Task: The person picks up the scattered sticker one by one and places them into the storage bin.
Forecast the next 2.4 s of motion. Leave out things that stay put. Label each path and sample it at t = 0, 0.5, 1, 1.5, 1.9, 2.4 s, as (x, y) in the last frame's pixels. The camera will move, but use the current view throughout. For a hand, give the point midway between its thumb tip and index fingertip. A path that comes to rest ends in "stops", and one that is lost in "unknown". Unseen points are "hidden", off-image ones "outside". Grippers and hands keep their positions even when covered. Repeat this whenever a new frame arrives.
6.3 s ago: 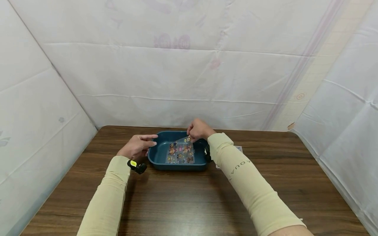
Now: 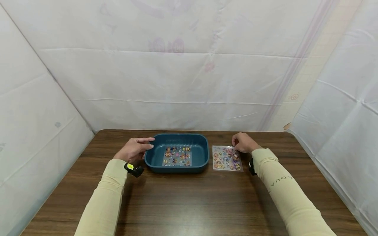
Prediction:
clear sticker sheet with yellow and pastel cartoon figures: (227, 158) (227, 157) (226, 156) (230, 154) (230, 152) (228, 149)
right hand: (231, 147) (231, 146) (230, 144) (233, 142) (233, 140) (231, 138)

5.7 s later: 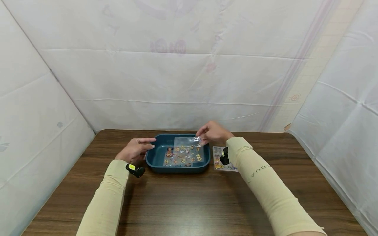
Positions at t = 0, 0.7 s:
clear sticker sheet with yellow and pastel cartoon figures: (188, 150) (180, 153)
right hand: (194, 138) (186, 139)

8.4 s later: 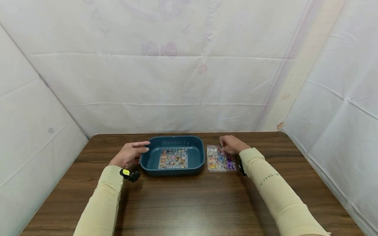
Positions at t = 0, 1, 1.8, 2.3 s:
clear sticker sheet with purple, blue and orange cartoon figures: (221, 158) (220, 156) (222, 151) (224, 148)
right hand: (218, 149) (220, 142) stops

